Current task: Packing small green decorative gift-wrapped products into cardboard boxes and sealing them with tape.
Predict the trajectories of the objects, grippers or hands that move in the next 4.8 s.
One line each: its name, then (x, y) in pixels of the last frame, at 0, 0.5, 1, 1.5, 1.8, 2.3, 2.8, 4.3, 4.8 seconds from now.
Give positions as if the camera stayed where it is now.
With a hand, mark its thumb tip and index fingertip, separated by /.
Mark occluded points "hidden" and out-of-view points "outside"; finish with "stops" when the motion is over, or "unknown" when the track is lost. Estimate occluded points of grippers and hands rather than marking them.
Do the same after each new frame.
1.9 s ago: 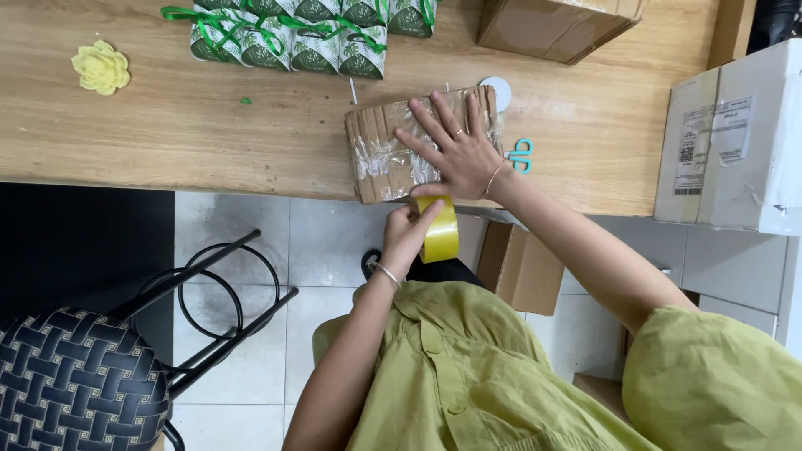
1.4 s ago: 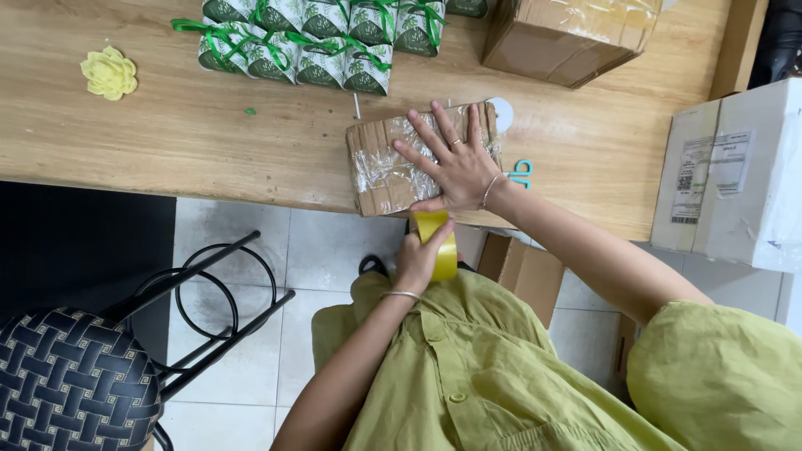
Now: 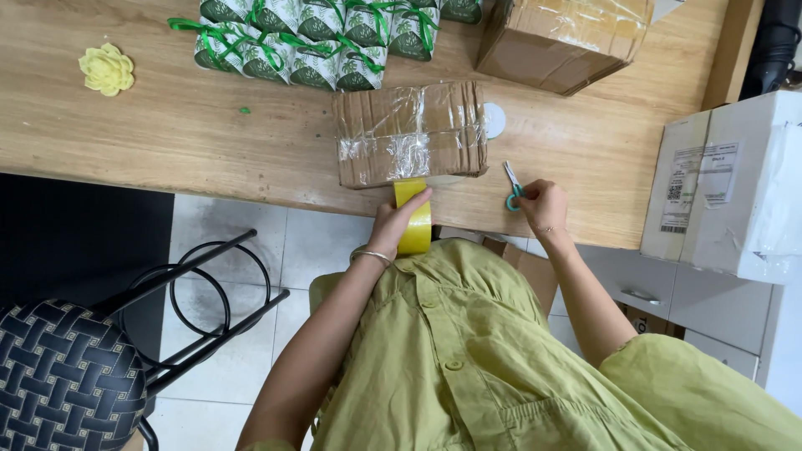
brown taped cardboard box: (411, 133) (411, 133) (411, 133) (411, 133) (411, 133) (411, 133) (411, 133) (390, 119) (387, 122)
yellow packing tape roll: (414, 215) (416, 213) (418, 210) (415, 209) (415, 209) (412, 209) (413, 211) (268, 155) (268, 155)
small teal scissors: (514, 189) (535, 200) (495, 206) (461, 184) (452, 177) (443, 177) (432, 178) (519, 195) (519, 195)
left hand: (427, 193)/(428, 201) (426, 205)/(430, 211) (427, 205)/(432, 213) (424, 205)/(429, 210) (424, 206)/(429, 211) (424, 207)/(427, 210) (423, 210)/(426, 210) (411, 179)/(373, 106) (393, 176)/(367, 113)
right hand: (515, 199)/(526, 191) (531, 209)/(535, 213) (496, 218)/(508, 211) (463, 199)/(492, 191) (451, 189)/(480, 180) (443, 192)/(465, 183) (429, 195)/(448, 179) (387, 172)/(372, 129) (406, 166)/(380, 132)

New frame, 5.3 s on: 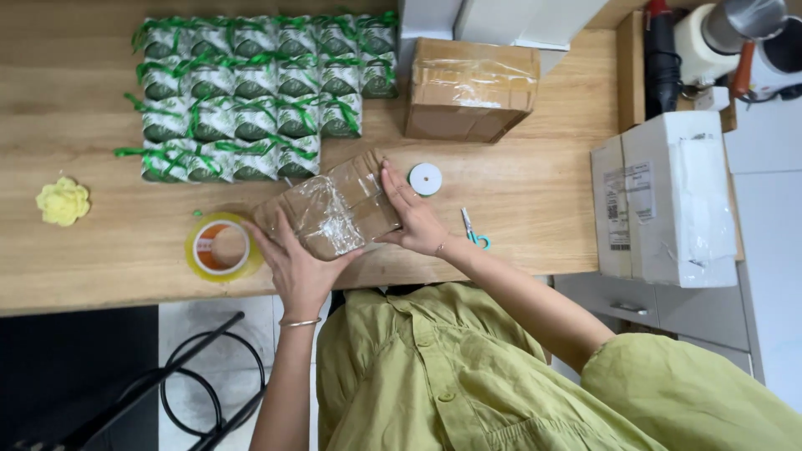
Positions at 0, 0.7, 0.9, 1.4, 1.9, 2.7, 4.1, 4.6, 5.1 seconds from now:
brown taped cardboard box: (331, 210) (466, 201) (642, 187) (683, 88) (630, 90) (655, 76) (604, 102) stops
white cardboard box: (664, 200) (664, 200) (664, 200) (664, 200) (664, 200) (784, 175) (396, 244) (377, 226) (374, 221)
left hand: (360, 252)/(276, 204) (421, 261)/(378, 191) (537, 236)/(543, 146) (596, 146)/(614, 76) (585, 125)/(597, 87) (610, 146)/(622, 107) (347, 256)/(316, 227) (362, 280)/(325, 237) (348, 299)/(353, 297)
right hand: (377, 240)/(382, 169) (500, 254)/(557, 180) (628, 264)/(738, 203) (692, 142)/(795, 74) (642, 136)/(690, 86) (727, 211)/(788, 199) (409, 304)/(385, 290) (414, 208)/(403, 185) (391, 162)/(409, 162)

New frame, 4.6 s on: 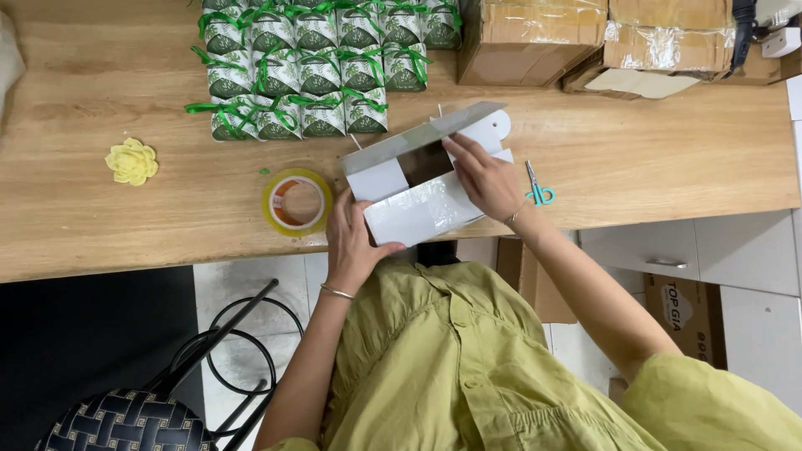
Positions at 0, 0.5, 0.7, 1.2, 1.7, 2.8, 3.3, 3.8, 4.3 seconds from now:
white cardboard box: (426, 185) (421, 179) (423, 184) (427, 189) (435, 193) (420, 199) (419, 210) stops
green and white ribboned gift: (405, 68) (405, 68) (405, 68) (405, 68) (405, 68) (405, 66) (394, 44) (366, 196) (367, 193)
left hand: (403, 243)/(366, 200) (392, 262)/(397, 259) (385, 275)/(386, 277) (352, 267)/(370, 256) (406, 217)/(373, 158) (386, 268)/(377, 271) (397, 290)/(349, 237) (395, 297)/(343, 236) (395, 301)/(344, 236)
right hand: (457, 168)/(446, 144) (430, 120)/(447, 120) (426, 80)/(451, 71) (431, 136)/(450, 87) (492, 164)/(493, 120) (413, 55)/(413, 31) (426, 41)/(440, 30) (372, 193)/(389, 197) (421, 113)/(421, 115)

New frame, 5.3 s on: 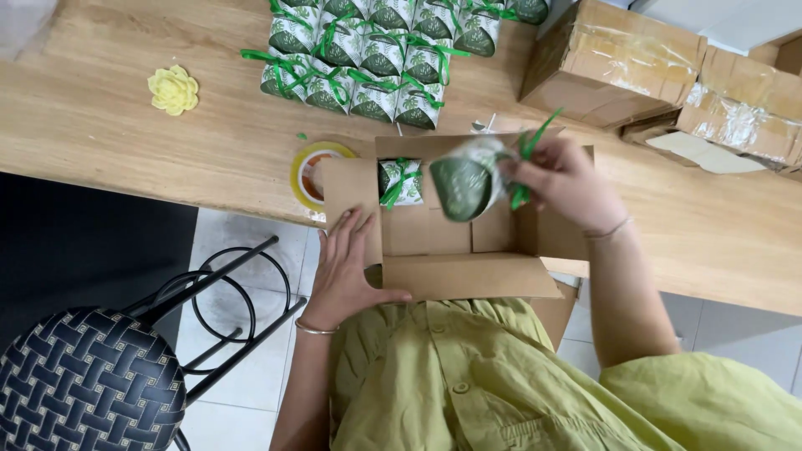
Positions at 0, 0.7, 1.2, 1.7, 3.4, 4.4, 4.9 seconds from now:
white cardboard box: (451, 210) (442, 209) (456, 199) (453, 192) (451, 197) (443, 200) (459, 193)
green and white ribboned gift: (469, 182) (406, 216) stops
green and white ribboned gift: (528, 9) (528, 9) hidden hidden (444, 170) stops
green and white ribboned gift: (476, 33) (476, 33) (476, 33) (476, 33) hidden (437, 221) (457, 204)
left hand: (409, 299)/(368, 213) (402, 299)/(366, 217) (408, 294)/(377, 224) (410, 287)/(384, 228) (408, 281)/(383, 229) (403, 282)/(378, 233) (412, 282)/(388, 228)
right hand: (506, 166)/(505, 169) (421, 217)/(431, 192) unknown

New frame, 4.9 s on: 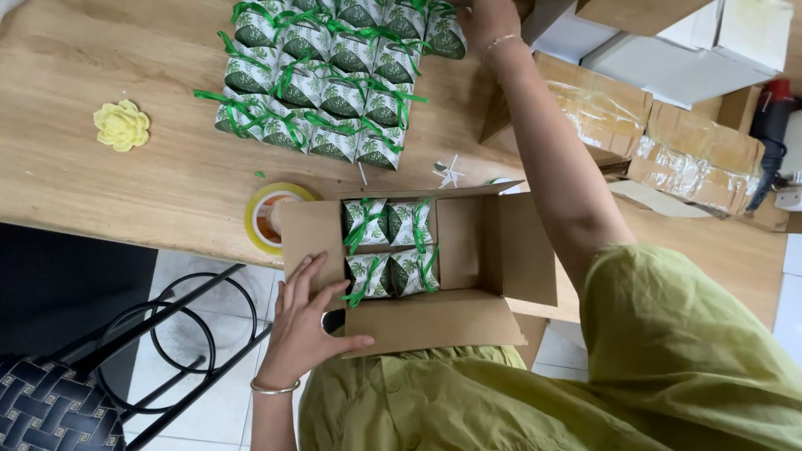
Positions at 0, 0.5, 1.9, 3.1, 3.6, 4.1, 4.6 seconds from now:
white cardboard box: (421, 248) (422, 244) (418, 252) (414, 244) (418, 238) (408, 244) (403, 240)
green and white ribboned gift: (446, 33) hidden (439, 228) stops
green and white ribboned gift: (380, 145) (380, 145) (380, 145) (447, 267) stops
left hand: (371, 342)/(347, 283) (370, 337)/(348, 280) (361, 342)/(345, 281) (359, 331)/(325, 251) (380, 280)/(364, 239) (389, 320)/(371, 278) (378, 312)/(330, 245)

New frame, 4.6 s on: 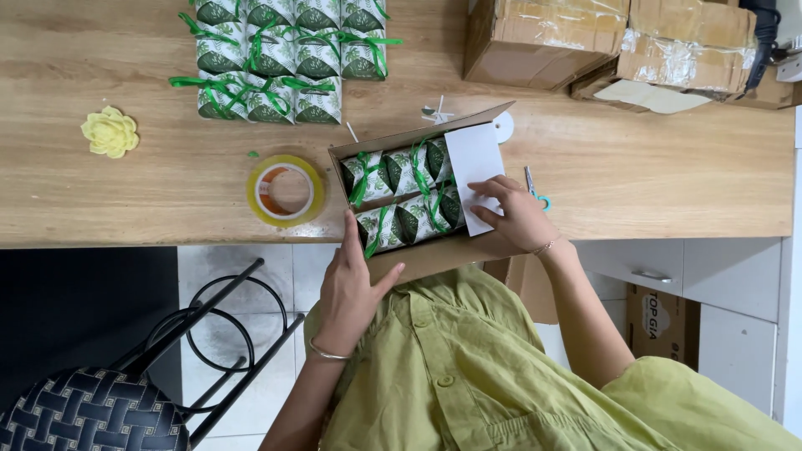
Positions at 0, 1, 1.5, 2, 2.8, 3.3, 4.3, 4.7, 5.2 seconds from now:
white cardboard box: (414, 194) (419, 178) (422, 179) (421, 178) (420, 178) (414, 179) stops
left hand: (402, 269)/(342, 212) (401, 252)/(397, 194) (404, 249)/(402, 192) (425, 236)/(405, 179) (340, 181)/(343, 173) (335, 168)/(343, 167) (407, 243)/(391, 182) (398, 245)/(392, 181) (413, 241)/(394, 167)
right hand: (473, 212)/(470, 191) (457, 155)/(446, 140) (437, 171)/(444, 137) (426, 183)/(422, 138) (487, 217)/(489, 183) (470, 178)/(496, 163) (439, 184)/(454, 135) (421, 202)/(416, 172) (421, 192)/(425, 175)

